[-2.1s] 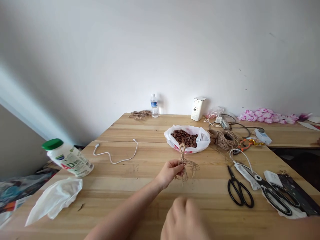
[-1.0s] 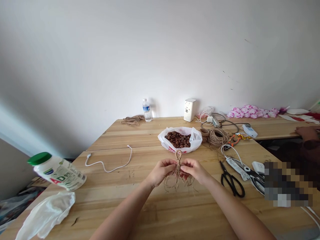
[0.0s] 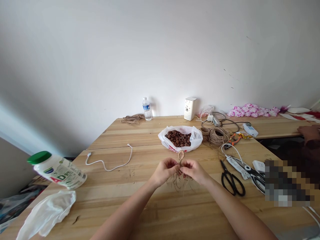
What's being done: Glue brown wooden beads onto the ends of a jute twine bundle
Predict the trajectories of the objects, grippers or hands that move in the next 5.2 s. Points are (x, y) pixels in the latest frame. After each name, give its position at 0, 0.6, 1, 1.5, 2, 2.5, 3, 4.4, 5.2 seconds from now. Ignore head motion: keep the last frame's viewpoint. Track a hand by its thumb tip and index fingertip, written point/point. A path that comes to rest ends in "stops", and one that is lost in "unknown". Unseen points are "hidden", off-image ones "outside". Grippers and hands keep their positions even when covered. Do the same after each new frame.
left hand: (181, 166)/(177, 167) (180, 165)/(178, 166) (183, 169)/(181, 168) (183, 168)/(177, 170) (181, 171)/(178, 171) (183, 168)/(183, 166) (183, 172)/(183, 171) (181, 171)/(182, 176) (178, 171)/(181, 171)
right hand: (180, 169)/(180, 170) (180, 166)/(181, 166) (180, 163)/(183, 164) (182, 163)/(183, 163) (181, 168)/(182, 162) (180, 169)/(179, 163) (180, 171)/(179, 163) (183, 174)/(176, 165) (185, 171)/(179, 162)

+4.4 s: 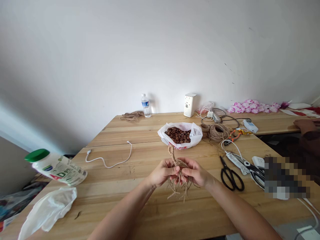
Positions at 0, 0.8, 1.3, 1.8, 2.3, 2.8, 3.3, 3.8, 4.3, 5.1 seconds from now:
looped jute twine bundle: (178, 169) (179, 166) (180, 164) (180, 166) (181, 169) (182, 174) (183, 170) (178, 168) (176, 164) (189, 168)
left hand: (181, 168)/(182, 172) (178, 167)/(181, 167) (172, 159)/(169, 157) (179, 168)/(181, 172) (180, 171)/(176, 175) (179, 175)/(177, 179) (180, 172)/(177, 175) (177, 157)/(178, 163) (179, 162)/(177, 160) (172, 160)/(174, 163)
right hand: (183, 170)/(176, 162) (184, 168)/(179, 158) (186, 166)/(181, 156) (186, 166)/(181, 156) (186, 167)/(181, 159) (187, 173)/(183, 167) (190, 170)/(191, 168) (179, 172)/(180, 167) (184, 164)/(186, 168) (186, 158)/(190, 163)

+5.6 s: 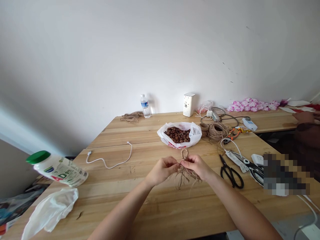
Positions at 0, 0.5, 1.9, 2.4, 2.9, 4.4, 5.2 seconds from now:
left hand: (181, 165)/(181, 169) (175, 161)/(175, 165) (170, 171)/(174, 163) (182, 169)/(180, 170) (175, 178)/(173, 174) (182, 186)/(185, 189) (191, 185)/(189, 183)
right hand: (181, 162)/(183, 165) (181, 161)/(181, 164) (183, 159)/(181, 161) (183, 160)/(180, 160) (183, 157)/(184, 161) (183, 156)/(184, 160) (183, 155)/(183, 158)

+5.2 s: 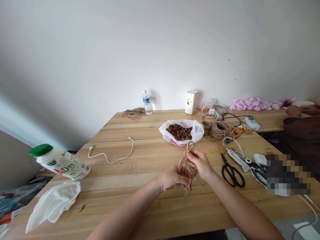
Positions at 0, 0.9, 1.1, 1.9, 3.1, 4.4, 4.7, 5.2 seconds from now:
looped jute twine bundle: (187, 165) (188, 165) (187, 165) (182, 167) (179, 162) (184, 165) stops
left hand: (193, 183)/(191, 181) (191, 184)/(190, 178) (186, 187)/(185, 184) (180, 166)/(178, 165) (178, 162)/(176, 162) (183, 164)/(181, 166) (183, 165)/(180, 166) (182, 161)/(181, 164)
right hand: (186, 153)/(185, 155) (186, 153)/(184, 155) (186, 154)/(185, 157) (184, 168)/(180, 164) (190, 152)/(188, 147) (183, 160)/(184, 162) stops

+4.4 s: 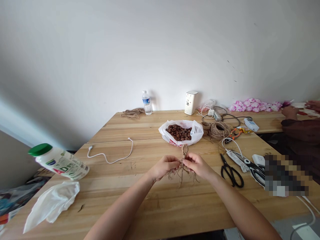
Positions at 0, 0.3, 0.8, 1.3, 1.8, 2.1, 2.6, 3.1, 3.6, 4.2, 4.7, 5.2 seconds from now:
looped jute twine bundle: (183, 165) (183, 165) (183, 165) (183, 166) (182, 168) (181, 167) (176, 166) (175, 166) (174, 166) (175, 165) (176, 165) (177, 166)
left hand: (182, 164)/(180, 166) (182, 165)/(179, 166) (182, 161)/(181, 164) (183, 164)/(180, 166) (182, 166)/(179, 167) (180, 168)/(178, 167) (149, 178)/(153, 176) (173, 159)/(172, 159) (172, 159)/(168, 160) (174, 160)/(170, 160) (158, 164)/(157, 164) (175, 185)/(178, 165)
right hand: (182, 160)/(183, 162) (181, 162)/(182, 164) (182, 160)/(184, 163) (182, 161)/(183, 163) (182, 162)/(185, 166) (181, 162)/(182, 164) (174, 160)/(178, 160) (174, 160)/(178, 161) (173, 160)/(177, 160) (172, 159)/(177, 161) (176, 159)/(178, 160) (179, 159)/(180, 161)

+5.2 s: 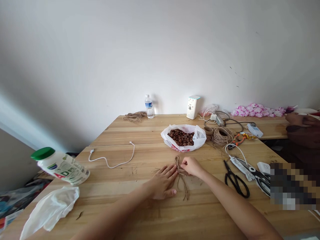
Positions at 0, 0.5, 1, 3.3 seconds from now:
left hand: (176, 193)/(180, 171) (181, 202)/(187, 174) stops
right hand: (181, 165)/(182, 167) (196, 161)/(193, 162) (189, 175)/(188, 176) (196, 165)/(191, 167)

